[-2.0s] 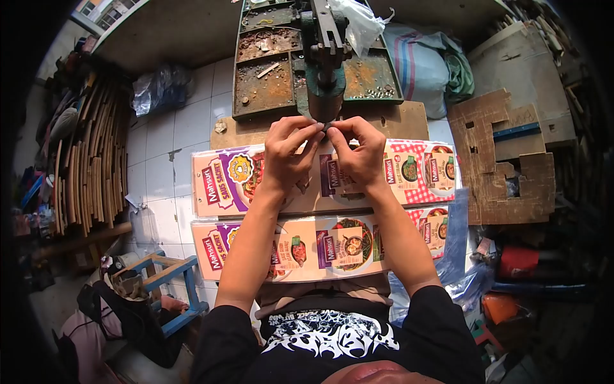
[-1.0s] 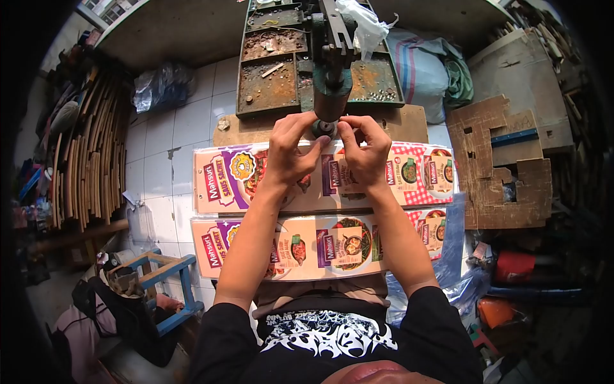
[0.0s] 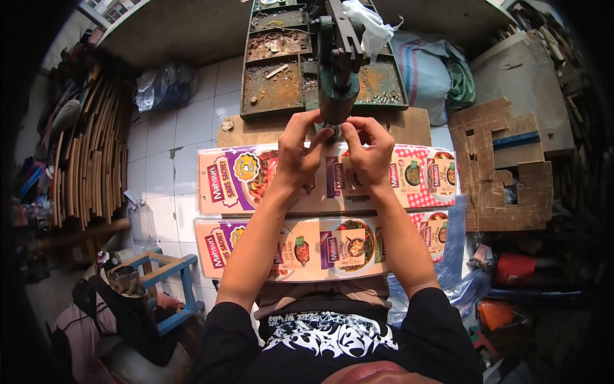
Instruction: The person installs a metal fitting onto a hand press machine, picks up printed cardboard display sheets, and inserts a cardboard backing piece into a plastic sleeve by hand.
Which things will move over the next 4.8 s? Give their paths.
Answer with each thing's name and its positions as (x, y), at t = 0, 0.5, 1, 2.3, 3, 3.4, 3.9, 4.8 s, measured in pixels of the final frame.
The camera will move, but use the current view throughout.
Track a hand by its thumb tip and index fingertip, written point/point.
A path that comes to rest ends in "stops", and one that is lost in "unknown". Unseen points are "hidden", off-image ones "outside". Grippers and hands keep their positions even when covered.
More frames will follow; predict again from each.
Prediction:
small cylindrical metal fitting: (328, 128) (309, 115) (274, 107) (316, 128) (318, 129) stops
left hand: (327, 131)/(324, 112) (306, 120)/(298, 102) (261, 109)/(265, 101) (306, 130)/(313, 117) (310, 131)/(314, 119) (311, 131)/(318, 121) stops
right hand: (345, 125)/(347, 123) (348, 124)/(350, 123) (346, 126)/(347, 122) (331, 136)/(336, 128) (332, 137)/(337, 130) (335, 138)/(338, 133) (335, 140)/(337, 134) (335, 134)/(336, 134)

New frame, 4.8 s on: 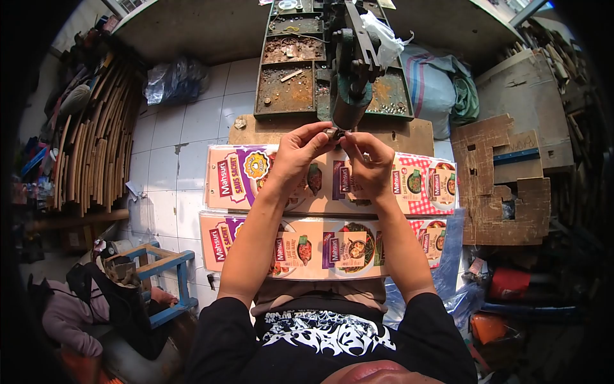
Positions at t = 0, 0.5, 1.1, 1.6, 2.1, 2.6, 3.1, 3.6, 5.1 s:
left hand: (324, 134)/(331, 124) (325, 136)/(331, 126) (326, 137)/(332, 128) (326, 138)/(331, 128) (328, 139)/(331, 126) (323, 133)/(330, 123) (324, 135)/(328, 123) (322, 132)/(323, 119) (336, 137)/(330, 111)
right hand: (345, 139)/(346, 139) (346, 139)/(347, 142) (349, 146)/(349, 144) (348, 147)/(348, 145) (348, 143)/(349, 141) (346, 141)/(349, 133) (354, 140)/(350, 131) (358, 133)/(359, 128) (374, 129)/(374, 127)

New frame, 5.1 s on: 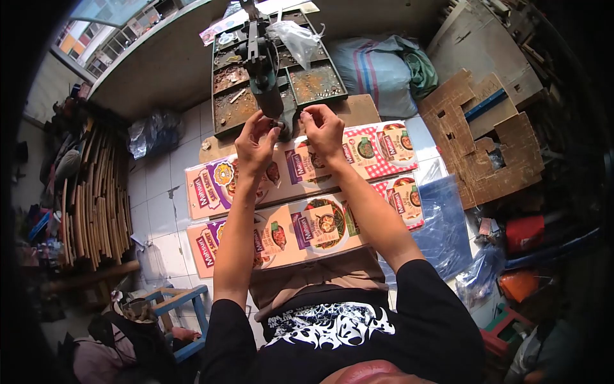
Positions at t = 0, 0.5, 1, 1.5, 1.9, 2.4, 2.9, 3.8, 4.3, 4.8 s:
right hand: (304, 112)/(305, 111) (302, 113)/(303, 112) (301, 112)/(301, 112) (299, 113)/(300, 113) (298, 115)/(299, 114) (293, 122)/(294, 115) (290, 124)/(293, 115) (293, 122)/(294, 112) stops

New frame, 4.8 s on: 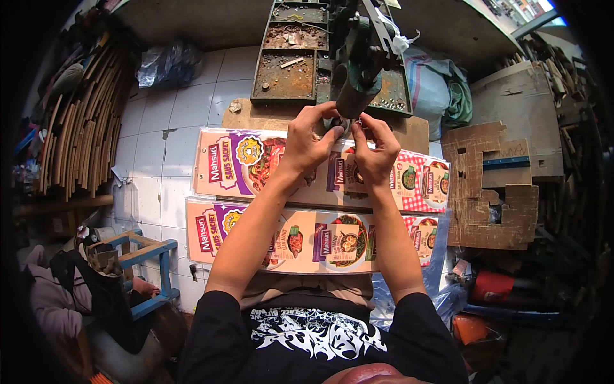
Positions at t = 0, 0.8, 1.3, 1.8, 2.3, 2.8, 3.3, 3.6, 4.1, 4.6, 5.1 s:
left hand: (338, 129)/(336, 105) (338, 130)/(337, 108) (337, 130)/(337, 112) (338, 130)/(337, 117) (339, 129)/(338, 120) (339, 130)/(338, 120) (339, 131)/(337, 124) (340, 131)/(339, 124) (326, 125)/(332, 115) (323, 234)/(329, 204) (321, 301)/(322, 299)
right hand: (356, 128)/(361, 112) (353, 128)/(358, 114) (354, 128)/(356, 115) (353, 128)/(355, 116) (354, 129)/(354, 116) (355, 131)/(353, 117) (354, 133)/(352, 117) (355, 134)/(352, 120) (397, 114)/(396, 110) (405, 225)/(405, 212) (331, 290)/(329, 279)

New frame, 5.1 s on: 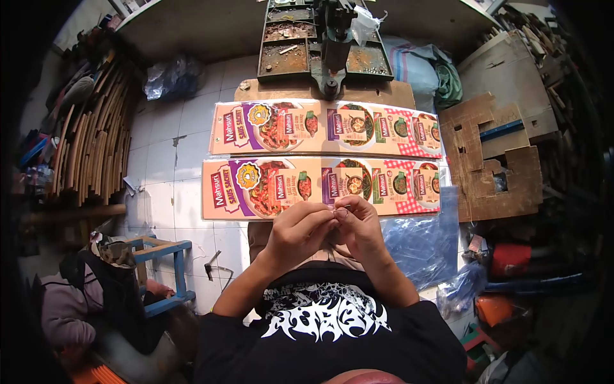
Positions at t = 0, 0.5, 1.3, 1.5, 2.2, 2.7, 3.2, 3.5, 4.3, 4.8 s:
left hand: (331, 220)/(332, 212) (275, 67)/(273, 64) (281, 59)/(280, 57) (283, 59)/(282, 57) (287, 57)/(285, 58) (288, 58)/(288, 57) (289, 58)/(289, 56) (290, 57)/(290, 56) (288, 58)/(290, 56) (249, 93)/(244, 75)
right hand: (340, 211)/(337, 201) (382, 199)/(376, 189) (406, 181)/(398, 174) (405, 182)/(397, 175) (403, 182)/(395, 176) (404, 182)/(395, 176) (404, 183)/(396, 176) (403, 182)/(396, 176) (402, 181)/(394, 175) (448, 171)/(449, 163)

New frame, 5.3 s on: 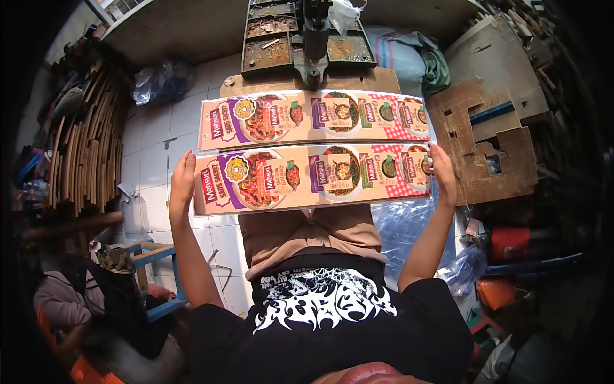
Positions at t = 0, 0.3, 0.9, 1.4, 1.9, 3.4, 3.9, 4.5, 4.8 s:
left hand: (190, 154)/(190, 151) (198, 138)/(205, 144) (197, 140)/(202, 150) (195, 141)/(201, 154) (195, 143)/(199, 157) (201, 140)/(204, 157) stops
right hand: (433, 145)/(424, 148) (426, 133)/(417, 138) (421, 135)/(417, 140) (423, 131)/(414, 138) (421, 130)/(413, 136) (420, 128)/(419, 121) (419, 130)/(423, 119) (422, 127)/(414, 129) (424, 127)/(415, 128)

